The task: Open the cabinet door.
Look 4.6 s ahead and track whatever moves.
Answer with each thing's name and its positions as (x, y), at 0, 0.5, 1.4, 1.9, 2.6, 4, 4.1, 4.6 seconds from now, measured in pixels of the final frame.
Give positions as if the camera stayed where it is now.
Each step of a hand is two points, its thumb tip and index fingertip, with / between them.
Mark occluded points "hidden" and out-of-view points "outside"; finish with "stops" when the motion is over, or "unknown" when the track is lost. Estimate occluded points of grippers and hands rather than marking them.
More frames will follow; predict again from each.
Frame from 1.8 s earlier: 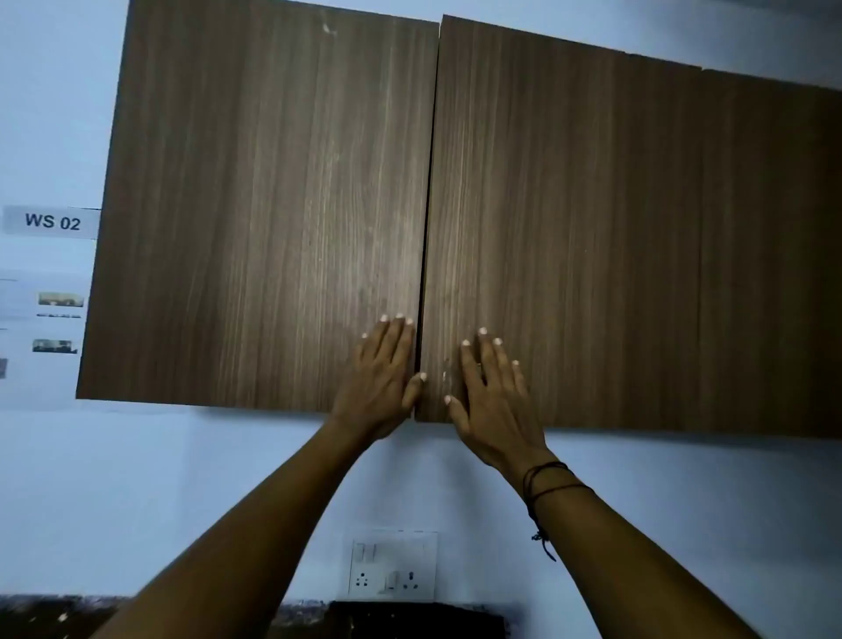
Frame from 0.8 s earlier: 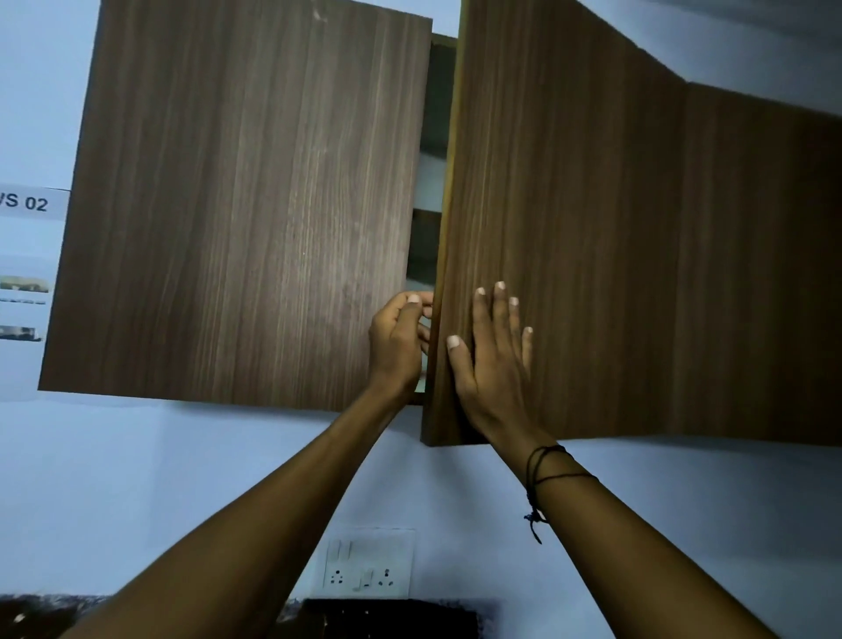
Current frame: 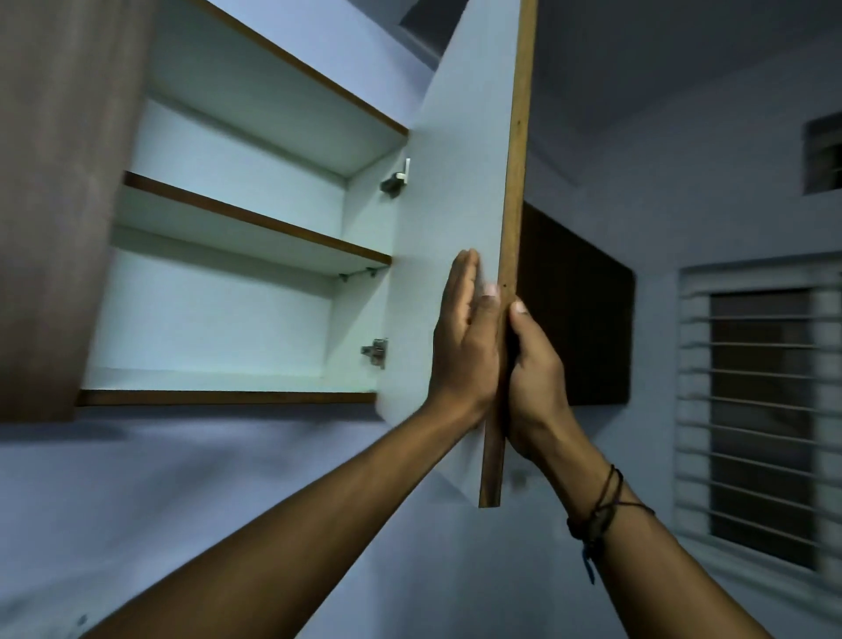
wood-grain cabinet door: (460, 237) (541, 260) (261, 256) (261, 256) (261, 256) hidden hidden hidden
wood-grain cabinet door: (59, 204) (59, 204) (59, 204) (59, 204) outside hidden hidden hidden
left hand: (490, 285)/(472, 248) (612, 335)/(590, 291) (387, 311)/(383, 268) (99, 323)/(86, 270) (66, 326)/(47, 262) unknown
right hand: (511, 304)/(472, 285) (628, 343)/(594, 341) (403, 323)/(410, 296) (107, 327)/(129, 289) (81, 314)/(67, 303) unknown

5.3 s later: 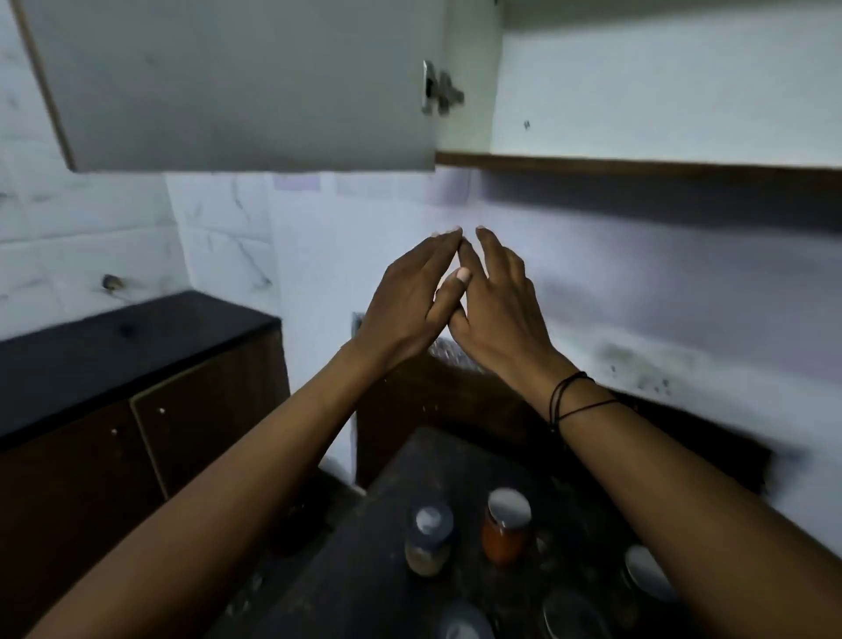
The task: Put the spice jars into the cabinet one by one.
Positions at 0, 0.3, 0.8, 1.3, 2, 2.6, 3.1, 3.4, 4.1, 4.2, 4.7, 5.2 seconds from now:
grey-lidded garam masala jar: (429, 540) (429, 540) (434, 536) (438, 532) (456, 500) (457, 501) (501, 279) (522, 181) (514, 105) (511, 111) (498, 127) (498, 128)
left hand: (460, 270)/(457, 236) (490, 430)/(491, 398) (453, 522)/(455, 506) (437, 535)/(425, 504) (425, 477)/(431, 493) (440, 463)/(467, 479) (479, 241)/(501, 255) (490, 157)/(504, 168) (487, 86)/(492, 93) (486, 106)/(495, 106) (485, 133)/(491, 129) (503, 133)/(515, 133)
right hand: (454, 294)/(464, 239) (481, 446)/(495, 401) (446, 553)/(462, 516) (428, 575)/(440, 535) (482, 495)/(479, 478) (487, 463)/(470, 474) (517, 280)/(511, 250) (548, 170)/(556, 165) (528, 119)/(535, 113) (508, 135)/(519, 121) (504, 153)/(507, 144) (518, 143)/(514, 139)

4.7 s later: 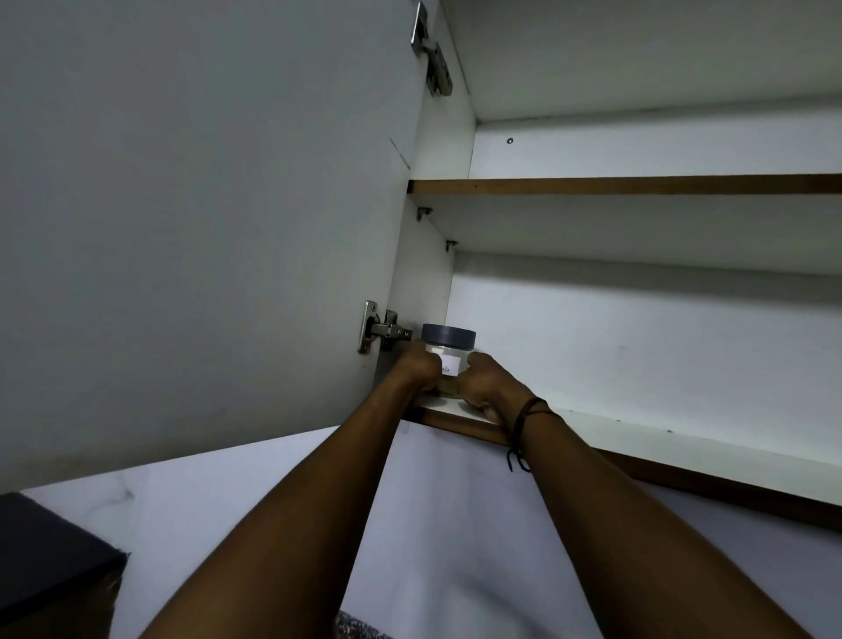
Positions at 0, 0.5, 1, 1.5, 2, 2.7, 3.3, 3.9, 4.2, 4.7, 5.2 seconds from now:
grey-lidded black pepper jar: hidden hidden hidden hidden hidden hidden outside outside (587, 468) (535, 350) (508, 364)
left hand: (431, 362)/(438, 356) (456, 383)/(470, 382) outside outside unknown
right hand: (453, 389)/(457, 377) (475, 398)/(469, 389) outside unknown

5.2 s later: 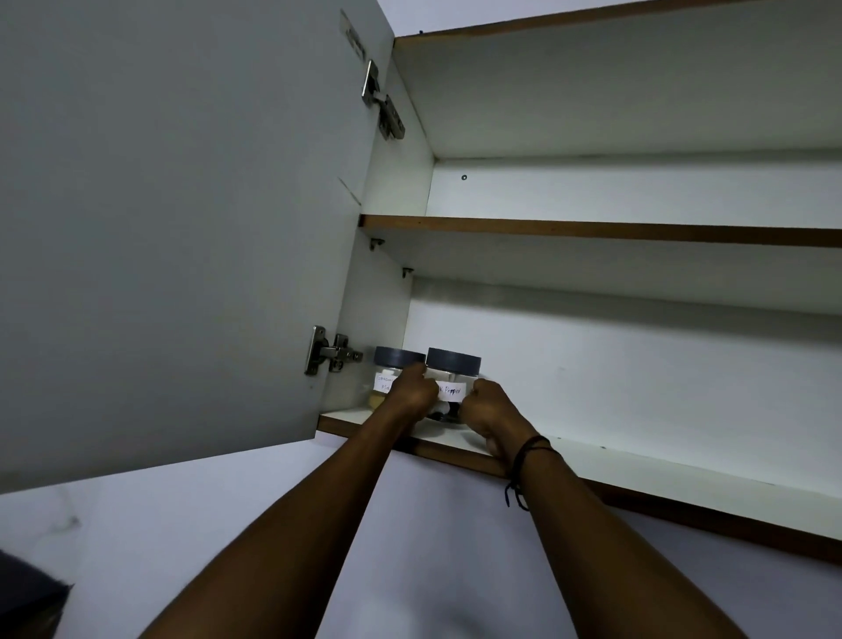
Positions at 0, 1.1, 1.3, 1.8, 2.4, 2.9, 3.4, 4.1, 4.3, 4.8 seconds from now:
steel-lidded red chilli powder jar: outside outside outside outside outside outside outside outside (529, 587) (543, 394)
left hand: (429, 391)/(436, 381) outside/(493, 637) outside outside outside outside outside (480, 625)/(510, 638) (493, 527)/(528, 533) (522, 361)/(517, 358)
right hand: (463, 412)/(453, 398) outside/(462, 624) outside outside outside outside outside outside (573, 566)/(582, 555) (568, 412)/(578, 384)

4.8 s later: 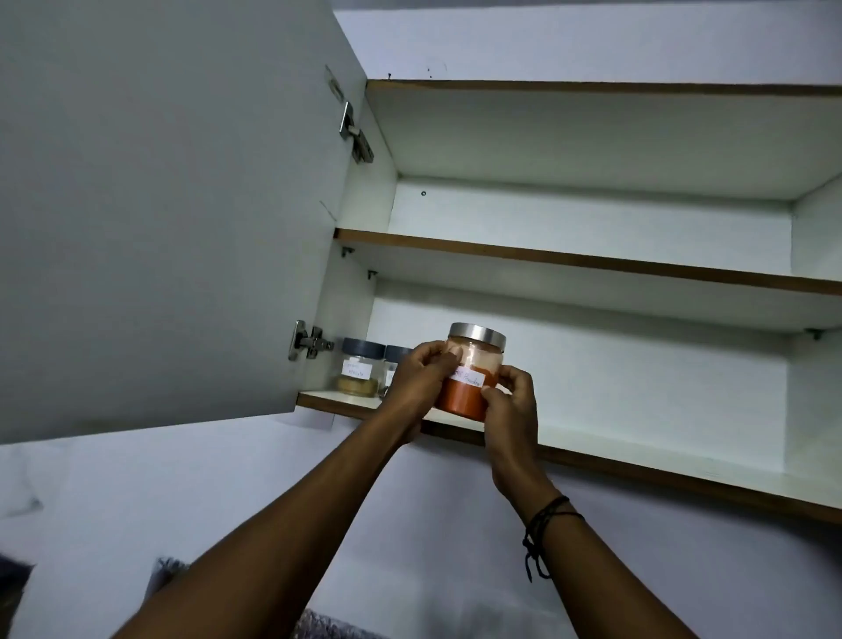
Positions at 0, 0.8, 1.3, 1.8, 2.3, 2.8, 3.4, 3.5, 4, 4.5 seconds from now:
steel-lidded red chilli powder jar: (470, 372) (448, 378) stops
steel-lidded cloves jar: outside outside outside outside outside outside outside outside outside (542, 622)
left hand: (457, 349)/(455, 347) (448, 385)/(448, 369) (447, 382)/(442, 381) (469, 456)/(473, 442) outside outside outside outside outside (519, 594)/(521, 582)
right hand: (487, 384)/(495, 366) (446, 389)/(449, 384) (452, 388)/(455, 388) (475, 470)/(471, 452) outside outside outside outside outside (568, 624)/(562, 588)

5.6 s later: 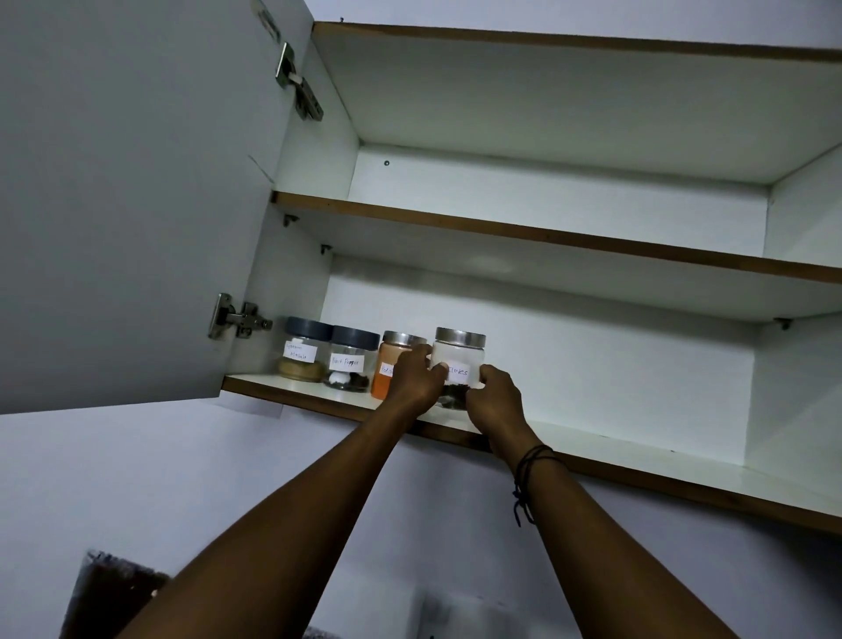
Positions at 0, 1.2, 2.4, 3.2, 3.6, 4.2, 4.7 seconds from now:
steel-lidded cinnamon jar: hidden hidden hidden hidden outside (639, 576) (566, 392)
left hand: (442, 363)/(439, 352) (490, 535)/(487, 498) unknown
right hand: (470, 391)/(464, 382) (501, 559)/(518, 515) unknown

